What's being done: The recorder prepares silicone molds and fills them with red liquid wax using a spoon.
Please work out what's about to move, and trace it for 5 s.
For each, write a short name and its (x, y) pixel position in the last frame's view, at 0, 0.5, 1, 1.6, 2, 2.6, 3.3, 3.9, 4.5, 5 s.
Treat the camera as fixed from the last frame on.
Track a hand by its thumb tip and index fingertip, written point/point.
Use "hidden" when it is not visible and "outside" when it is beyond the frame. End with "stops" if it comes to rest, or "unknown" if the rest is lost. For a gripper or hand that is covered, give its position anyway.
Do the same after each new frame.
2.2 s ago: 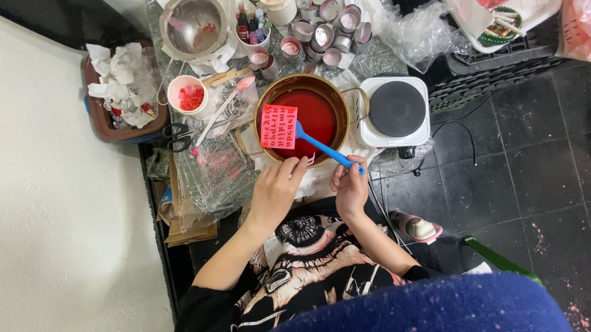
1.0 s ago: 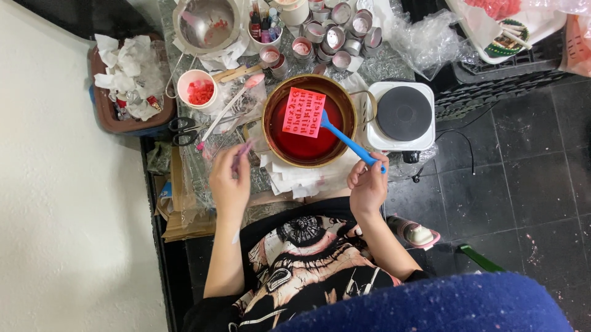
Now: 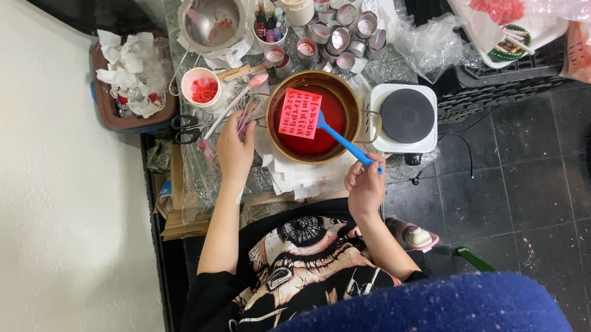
pink silicone alphabet mold: (300, 113) (292, 120) (292, 118) (293, 117) (286, 124) (264, 139) (226, 171) (232, 173) (228, 174) (232, 171)
blue silicone spatula: (342, 140) (336, 143) (335, 141) (335, 142) (329, 146) (306, 155) (268, 176) (269, 177) (264, 174) (268, 173)
pink tweezers: (245, 118) (237, 115) (236, 123) (245, 136) (244, 138) (204, 146) (183, 170) (198, 159) (201, 164) (222, 175)
left hand: (253, 122)/(242, 113) (244, 116)/(242, 116) (237, 128)/(240, 125) (244, 141)/(244, 136) (245, 145)/(245, 139) (206, 154)/(208, 147) (193, 168)/(188, 166) (206, 159)/(200, 157) (205, 164)/(201, 159) (232, 182)/(227, 180)
right hand: (379, 163)/(370, 157) (374, 164)/(365, 157) (371, 163)/(363, 156) (372, 163)/(363, 156) (366, 165)/(358, 159) (347, 170)/(339, 166) (306, 179)/(299, 179) (302, 184)/(298, 178) (288, 178)/(288, 171) (296, 178)/(294, 172)

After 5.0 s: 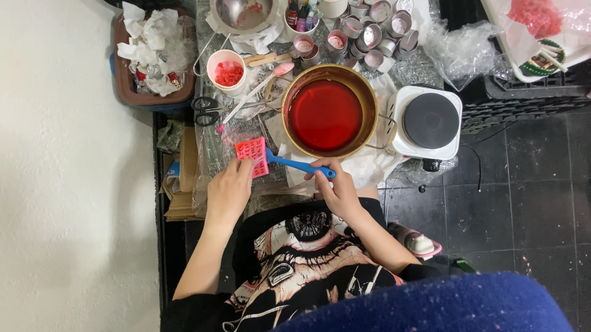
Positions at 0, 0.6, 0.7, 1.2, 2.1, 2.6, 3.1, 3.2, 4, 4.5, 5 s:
blue silicone spatula: (292, 163) (311, 170) (315, 171) (366, 138) (363, 132) (291, 38) (247, 31) stops
pink tweezers: (242, 160) (236, 155) (240, 157) (212, 145) (228, 136) (217, 135) (233, 114) (231, 115) (262, 206) (196, 142) (193, 140)
long white plastic spoon: (256, 90) (256, 90) (256, 90) (256, 90) (256, 90) (256, 90) (256, 90) (250, 89) (302, 156) (348, 150) (352, 149)
left hand: (251, 169)/(246, 166) (246, 161)/(240, 159) (240, 156)/(236, 154) (214, 151)/(208, 144) (229, 140)/(226, 132) (218, 138)/(214, 133) (231, 120)/(226, 113) (228, 123)/(223, 116) (271, 194)/(252, 176) (199, 152)/(197, 142) (201, 151)/(197, 140)
right hand: (316, 172)/(315, 166) (346, 176)/(340, 172) (355, 178)/(348, 173) (411, 166)/(406, 157) (396, 160)/(396, 151) (309, 55)/(315, 50) (271, 72)/(283, 39) (283, 84)/(292, 50) (289, 147)/(288, 144) (357, 154)/(359, 153) (369, 152)/(367, 153)

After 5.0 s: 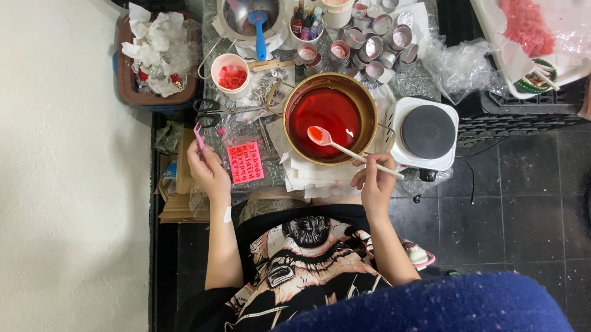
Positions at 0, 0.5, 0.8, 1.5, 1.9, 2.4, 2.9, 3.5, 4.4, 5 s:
long white plastic spoon: (354, 155) (333, 159) (294, 170) (282, 172) (289, 165) (287, 163) (284, 159) (296, 171) (358, 154) (356, 154)
right hand: (372, 159)/(369, 159) (356, 162)/(351, 161) (314, 173)/(312, 170) (295, 177)/(294, 173) (301, 171)/(300, 168) (298, 171)/(296, 167) (294, 168)/(292, 162) (310, 177)/(308, 174) (369, 161)/(369, 159) (372, 158)/(370, 156)

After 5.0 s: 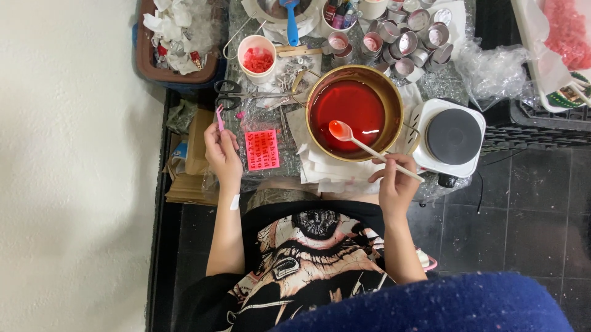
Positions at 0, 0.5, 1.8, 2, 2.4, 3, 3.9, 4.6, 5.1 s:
long white plastic spoon: (374, 153) (371, 151) (305, 166) (306, 165) (313, 160) (373, 148) (371, 149) (313, 162) (307, 161)
right hand: (391, 159)/(388, 157) (393, 159)/(389, 158) (319, 173)/(319, 169) (322, 170)/(321, 167) (334, 165)/(331, 162) (391, 159)/(389, 156) (391, 155)/(387, 154) (326, 167)/(326, 164) (316, 165)/(318, 163)

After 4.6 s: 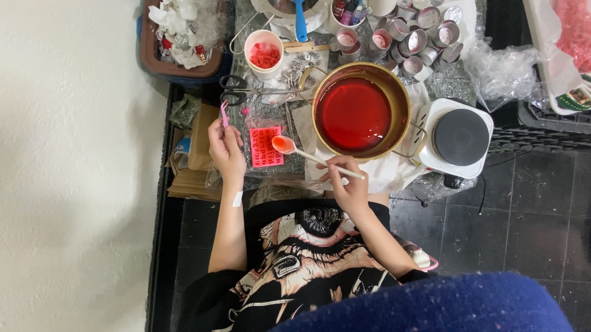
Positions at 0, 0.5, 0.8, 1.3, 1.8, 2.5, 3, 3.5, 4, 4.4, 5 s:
long white plastic spoon: (318, 160) (312, 159) (311, 158) (310, 155) (309, 156) (305, 156) (302, 163) (298, 163) (298, 162) (294, 165) (334, 159)
right hand: (331, 165)/(331, 163) (321, 163)/(323, 161) (321, 161)/(323, 160) (321, 158)/(323, 157) (321, 158)/(323, 158) (315, 160)/(318, 159) (313, 167)/(314, 165) (308, 170)/(309, 166) (307, 168)/(310, 165) (304, 171)/(305, 167) (353, 165)/(352, 162)

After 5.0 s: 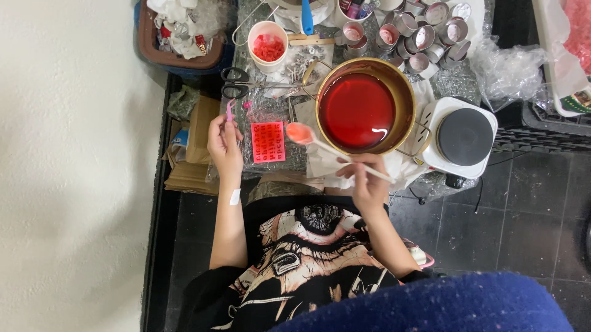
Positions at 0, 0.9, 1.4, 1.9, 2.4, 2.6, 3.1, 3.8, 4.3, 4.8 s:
pink tweezers: (229, 113) (244, 142) (255, 145) (258, 145) (256, 144) (261, 142) (327, 130) (334, 125) (343, 125) (341, 115)
long white plastic spoon: (338, 154) (379, 149) (379, 149) (379, 150) (381, 150) (382, 151) (389, 158) (396, 155) (400, 155) (403, 154)
left hand: (230, 123)/(232, 116) (246, 148)/(245, 138) (253, 153)/(254, 141) (254, 153)/(257, 141) (254, 151)/(255, 141) (259, 150)/(260, 139) (318, 137)/(323, 125) (326, 133)/(332, 121) (334, 128)/(341, 120) (334, 121)/(338, 111)
right hand: (357, 162)/(356, 159) (398, 158)/(397, 155) (397, 158)/(397, 156) (398, 159)/(397, 157) (399, 159)/(398, 157) (400, 160)/(398, 158) (408, 171)/(406, 167) (409, 167)/(408, 164) (412, 164)/(411, 162) (419, 165)/(416, 163)

